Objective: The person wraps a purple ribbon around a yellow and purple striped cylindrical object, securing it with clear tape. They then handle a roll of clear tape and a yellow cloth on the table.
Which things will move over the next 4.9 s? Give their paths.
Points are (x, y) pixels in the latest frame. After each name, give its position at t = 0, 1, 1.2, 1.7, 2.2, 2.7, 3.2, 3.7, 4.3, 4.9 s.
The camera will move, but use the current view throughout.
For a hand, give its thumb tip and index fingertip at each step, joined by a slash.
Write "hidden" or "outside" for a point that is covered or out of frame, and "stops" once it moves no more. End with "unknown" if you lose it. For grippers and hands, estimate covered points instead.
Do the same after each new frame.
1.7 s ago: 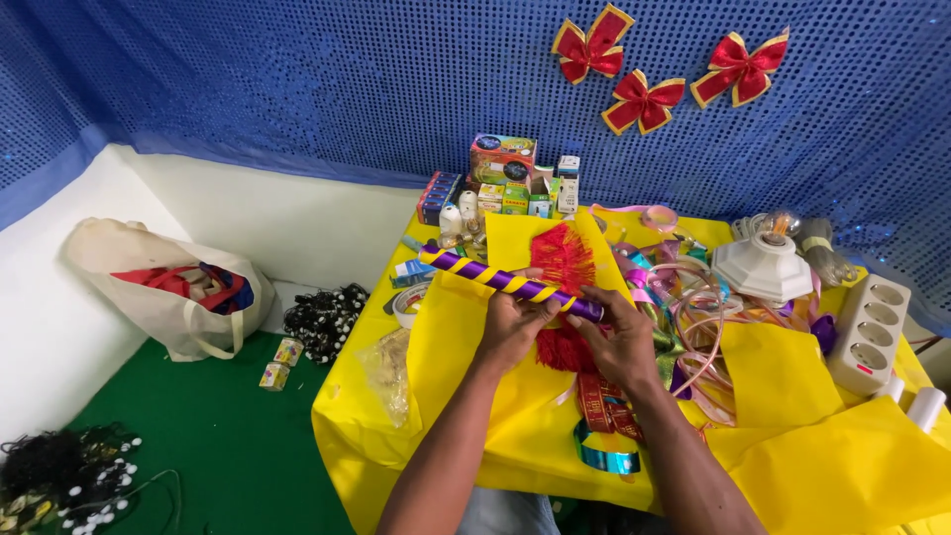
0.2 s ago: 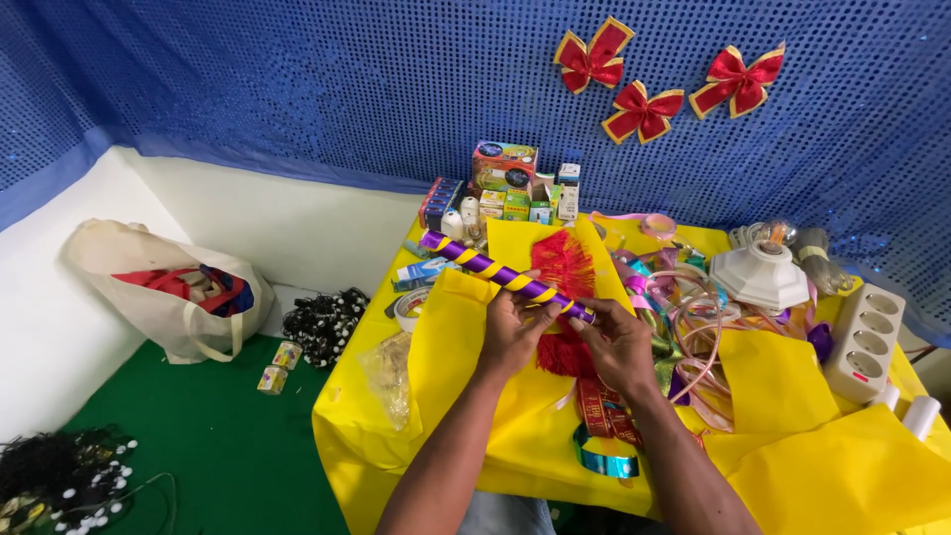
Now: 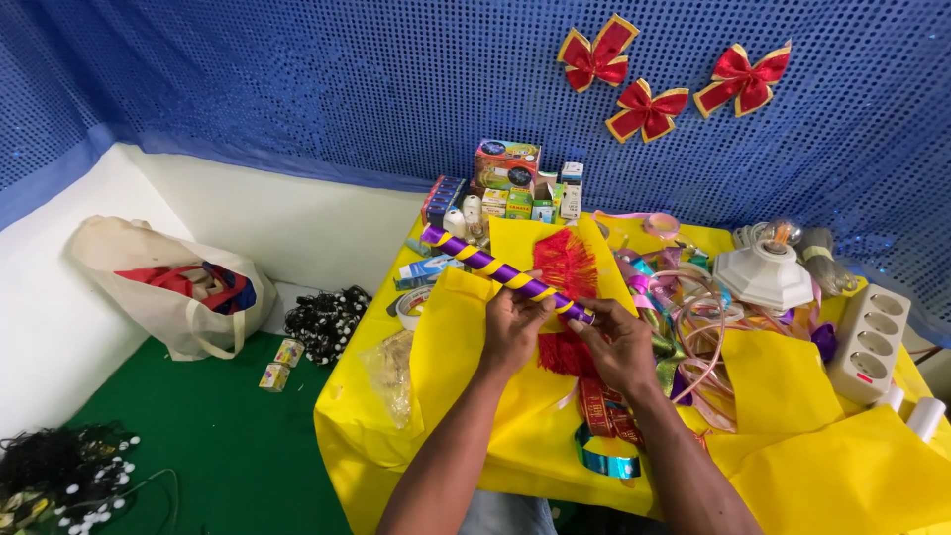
purple and yellow striped tube: (508, 275) (500, 275) (501, 276) (501, 270) (507, 270) (504, 273) (506, 273) (485, 274) stops
left hand: (555, 301)/(542, 276) (564, 307)/(521, 265) (568, 312)/(525, 264) (576, 319)/(527, 262) (575, 322)/(535, 270) (572, 322)/(533, 266) (572, 324)/(536, 267) (547, 300)/(514, 262) (554, 303)/(518, 261) (570, 314)/(536, 271)
right hand: (574, 325)/(580, 300) (575, 325)/(585, 296) (581, 319)/(584, 301) (585, 315)/(580, 307) (593, 311)/(586, 314) (605, 304)/(599, 307) (658, 242)/(646, 247) (598, 295)/(595, 290) (578, 339)/(562, 331) (576, 317)/(578, 315)

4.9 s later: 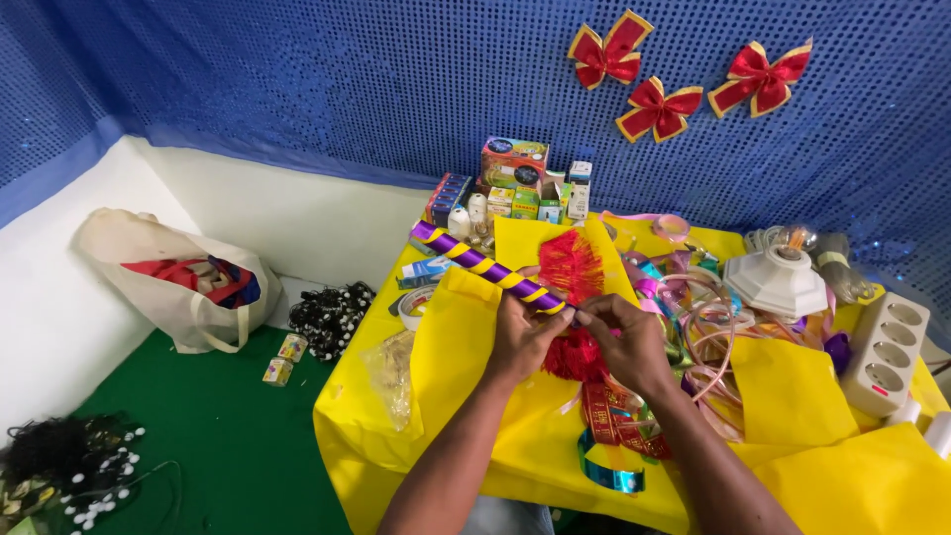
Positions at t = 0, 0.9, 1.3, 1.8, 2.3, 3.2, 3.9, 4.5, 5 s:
purple and yellow striped tube: (493, 272) (506, 275) (516, 265) (535, 253) (535, 255) (545, 254) (529, 264) (507, 300) (505, 303)
white tape roll: (416, 308) (416, 308) (416, 308) (416, 308) (418, 301) (500, 318) (511, 357) (507, 357) (510, 347)
left hand: (572, 317)/(539, 272) (587, 323)/(575, 298) (591, 314)/(568, 276) (498, 279)/(480, 243) (416, 322)/(425, 312) (485, 346)/(485, 332) (524, 369)/(524, 349) (520, 395)/(529, 369) (517, 367)/(522, 351)
right hand: (579, 320)/(581, 318) (591, 319)/(592, 314) (600, 312)/(599, 307) (614, 307)/(613, 301) (613, 306)/(613, 301) (617, 307)/(617, 303) (602, 311)/(603, 308) (564, 351)/(567, 339) (554, 366)/(562, 349)

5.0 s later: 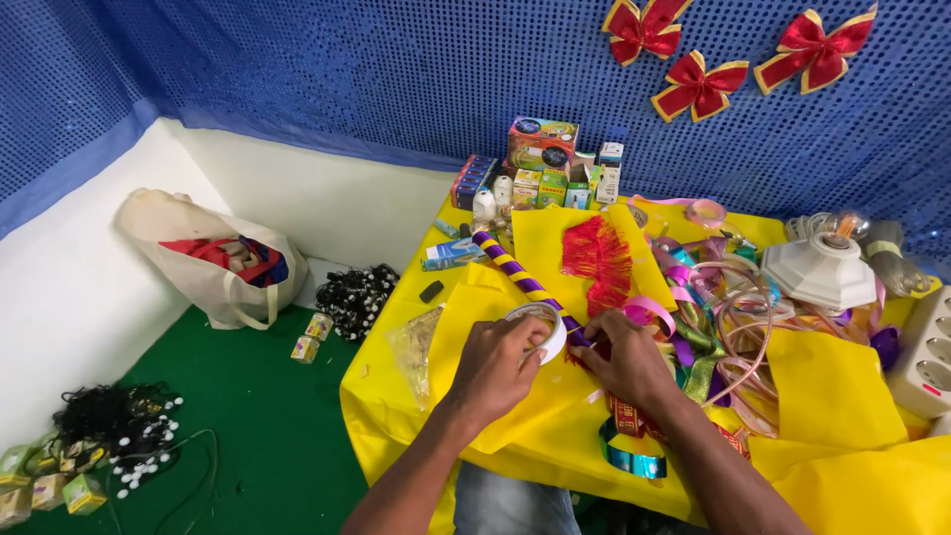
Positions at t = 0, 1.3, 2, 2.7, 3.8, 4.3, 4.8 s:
purple and yellow striped tube: (530, 288) (530, 313) stops
white tape roll: (535, 333) (534, 306) (582, 291) (580, 294) (586, 295) (572, 305) (541, 303)
left hand: (541, 353)/(547, 338) (535, 325)/(530, 319) (575, 301)/(575, 288) (582, 298)/(576, 299) (601, 321)/(594, 302) (582, 320)/(580, 301) (554, 326)/(552, 307)
right hand: (578, 354)/(588, 337) (569, 372)/(586, 364) (580, 341)/(585, 320) (586, 333)/(586, 330) (605, 332)/(592, 319) (692, 379)/(676, 358) (718, 404)/(722, 400)

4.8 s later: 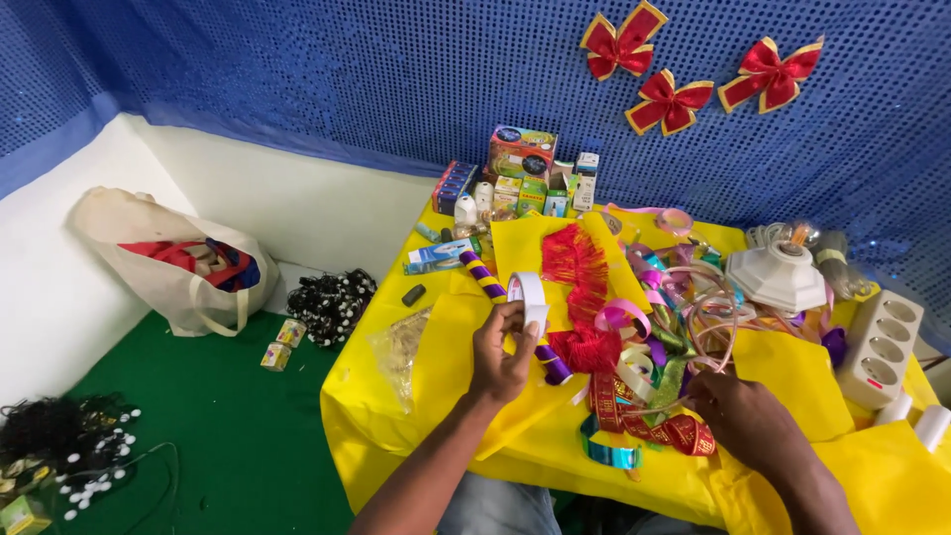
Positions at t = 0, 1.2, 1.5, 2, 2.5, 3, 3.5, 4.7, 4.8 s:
long folded yellow cloth: (859, 480) (868, 482) (856, 466) (873, 312) (858, 393) stops
small square yellow cloth: (791, 377) (791, 377) (791, 377) (831, 265) (797, 294) stops
bunch of red-gold and teal ribbons: (633, 429) (633, 429) (633, 429) (633, 429) (633, 429) (633, 429) (633, 429) (641, 411) (638, 410)
right hand: (689, 402)/(692, 398) (754, 454)/(776, 407) (795, 432)/(800, 418) (919, 294)/(936, 310) (774, 422)/(778, 399) (775, 425)/(764, 408) (764, 420)/(755, 407) (664, 398)/(678, 389) (658, 405)/(673, 387)

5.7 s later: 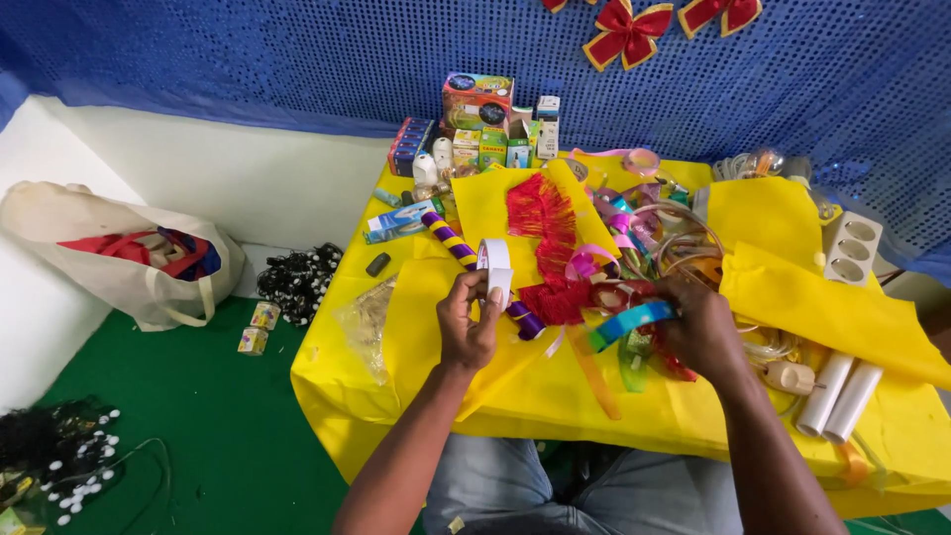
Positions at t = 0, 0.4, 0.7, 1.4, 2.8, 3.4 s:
long folded yellow cloth: (829, 314) (829, 314) (829, 314) (829, 314) (845, 282) (767, 256)
bunch of red-gold and teal ribbons: (635, 317) (619, 332) (608, 348) (613, 371) stops
right hand: (657, 323)/(644, 296) (628, 330)/(622, 314) (623, 369)/(621, 331) (631, 401)/(631, 349) (811, 277)/(817, 246) (771, 295)/(762, 268)

